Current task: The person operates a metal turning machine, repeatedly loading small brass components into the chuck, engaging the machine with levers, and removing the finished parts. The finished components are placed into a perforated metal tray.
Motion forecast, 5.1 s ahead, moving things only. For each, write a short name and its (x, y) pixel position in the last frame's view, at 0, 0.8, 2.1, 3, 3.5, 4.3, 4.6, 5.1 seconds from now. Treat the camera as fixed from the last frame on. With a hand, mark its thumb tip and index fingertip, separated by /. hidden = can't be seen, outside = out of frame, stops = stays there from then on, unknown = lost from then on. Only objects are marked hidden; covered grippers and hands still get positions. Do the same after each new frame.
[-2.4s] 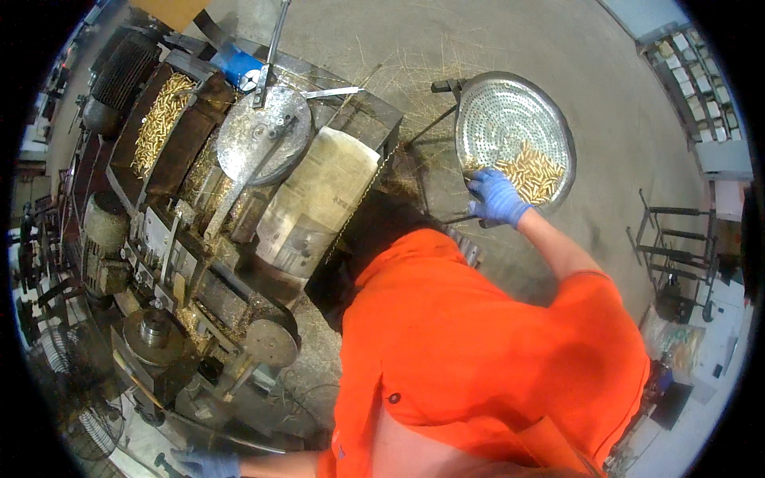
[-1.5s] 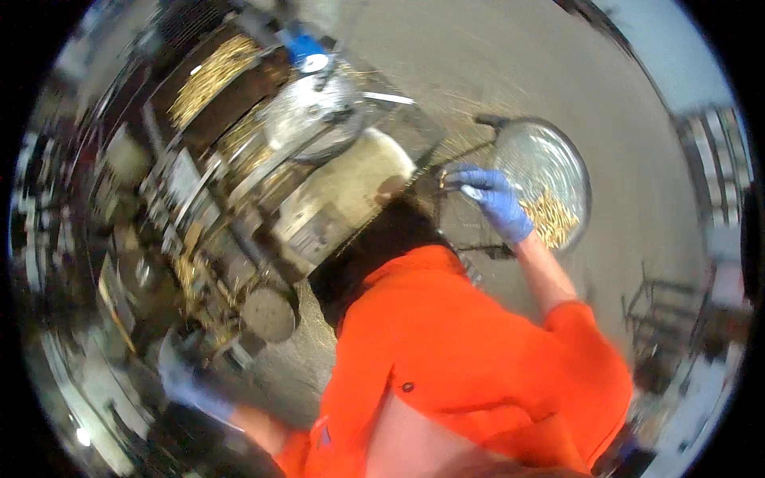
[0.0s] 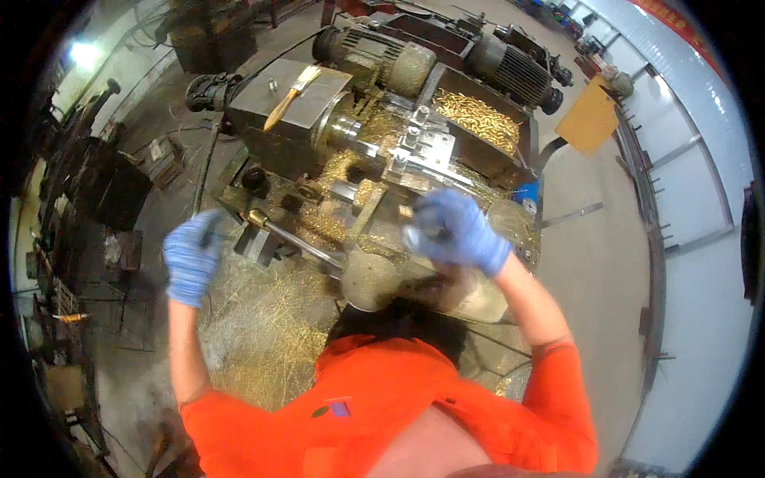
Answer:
small brass component: (406, 212) hidden (372, 149) hidden hidden hidden hidden hidden
long curved steel chuck lever: (208, 165) (201, 190) (158, 203) stops
brass-tipped steel feed lever: (296, 243) (296, 243) (296, 243) (291, 237) (276, 234) (275, 235) (278, 251) (268, 288)
steel feed lever with dark grip: (571, 215) (571, 215) (571, 215) (573, 284) (554, 321) (552, 316) (572, 274) (564, 294)
sliding steel tool carriage: (427, 146) (427, 146) (427, 146) (415, 141) (404, 138) (404, 137) (412, 140) (404, 157)
left hand: (225, 230)/(221, 219) (199, 267)/(189, 261) (235, 238)/(235, 232) (256, 184)/(250, 186) (244, 180)/(240, 185) (242, 185)/(237, 190) (235, 209)/(231, 215) (220, 266)/(220, 275)
right hand: (410, 233)/(424, 230) (363, 163)/(371, 151) (535, 238)/(540, 230) (551, 274)/(559, 270) (559, 344)/(564, 349) (545, 311)/(552, 311) (566, 273)/(572, 273) (575, 310)/(581, 309)

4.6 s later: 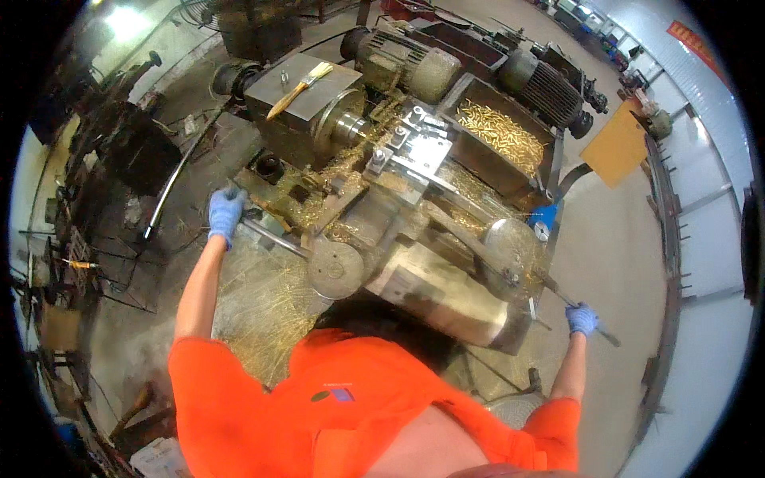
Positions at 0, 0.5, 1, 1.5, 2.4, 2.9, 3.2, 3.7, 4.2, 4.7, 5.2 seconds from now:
brass-tipped steel feed lever: (270, 237) (254, 271) (253, 267) (253, 263) (261, 262) (264, 262) (264, 263) (265, 262) (263, 262) (258, 264) (265, 266)
steel feed lever with dark grip: (578, 312) (567, 332) (562, 346) (560, 344) (560, 350) (560, 351) (560, 353) (559, 356) (559, 361) (552, 356) (578, 312)
sliding steel tool carriage: (420, 147) (413, 159) (410, 156) (411, 157) (399, 160) (389, 160) (381, 158) (375, 161) (367, 164) (366, 159) (432, 166)
left hand: (245, 192)/(242, 197) (222, 242)/(221, 251) (218, 240)/(219, 245) (226, 238)/(222, 242) (246, 226)/(240, 226) (247, 225)/(241, 227) (246, 226)/(242, 226) (247, 225)/(243, 221) (246, 225)/(242, 224) (259, 227)/(257, 222) (313, 218)/(323, 202)
right hand: (573, 310)/(579, 311) (576, 351)/(583, 351) (574, 372)/(577, 375) (573, 374)/(575, 379) (566, 379)/(570, 386) (565, 386)/(569, 389) (561, 390)/(565, 392) (556, 397)/(562, 400) (551, 401)/(559, 405) (543, 388)/(552, 390) (570, 308)/(575, 311)

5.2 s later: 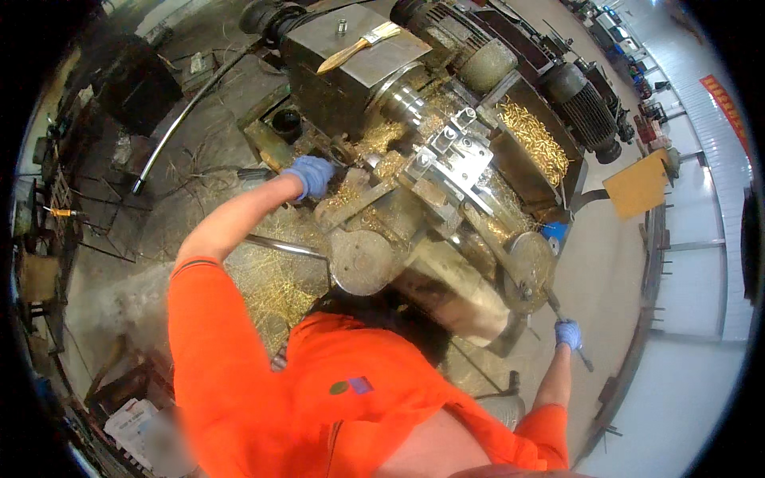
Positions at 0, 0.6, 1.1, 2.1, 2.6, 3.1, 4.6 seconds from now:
brass-tipped steel feed lever: (277, 245) (277, 245) (277, 245) (272, 284) (269, 291) (282, 276) (292, 275)
steel feed lever with dark grip: (567, 327) (577, 305) (577, 300) (574, 296) (565, 331) (544, 355) (542, 357)
sliding steel tool carriage: (460, 154) (450, 160) (446, 152) (434, 158) (428, 158) (433, 150) (438, 150)
left hand: (332, 189)/(344, 172) (344, 178)/(349, 169) (334, 177)/(335, 162) (239, 274)/(235, 295) (236, 284)/(237, 304) (281, 282)/(266, 285) (300, 284)/(291, 282)
right hand: (559, 321)/(562, 325) (570, 300)/(574, 300) (570, 297)/(573, 296) (568, 292)/(570, 293) (556, 319)/(560, 325) (538, 344)/(545, 346) (539, 400)/(542, 404)

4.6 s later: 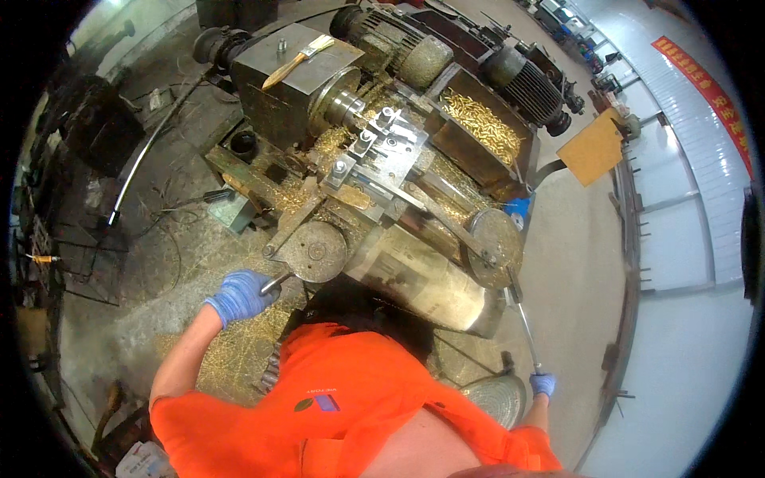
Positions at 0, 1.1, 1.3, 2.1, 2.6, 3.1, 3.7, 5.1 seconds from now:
brass-tipped steel feed lever: (268, 288) (267, 286) (265, 288) (241, 294) (255, 206) (250, 200) (268, 211) (268, 211)
steel feed lever with dark grip: (528, 335) (522, 340) (520, 339) (552, 259) (537, 314) (519, 329) (559, 248) (559, 248)
sliding steel tool carriage: (390, 151) (391, 148) (389, 148) (399, 155) (405, 131) (399, 125) (421, 141) (421, 141)
left hand: (276, 295)/(267, 294) (275, 295)/(263, 293) (274, 297)/(264, 291) (187, 270)/(196, 276) (240, 142)/(236, 147) (234, 141)/(230, 150) (221, 166)/(219, 163) (162, 210)/(160, 200)
right hand: (534, 376)/(539, 380) (521, 384)/(527, 392) (516, 378)/(525, 380) (545, 269)/(552, 261) (527, 311)/(532, 313) (506, 322)/(513, 322) (520, 272)/(538, 257) (468, 169)/(475, 155)

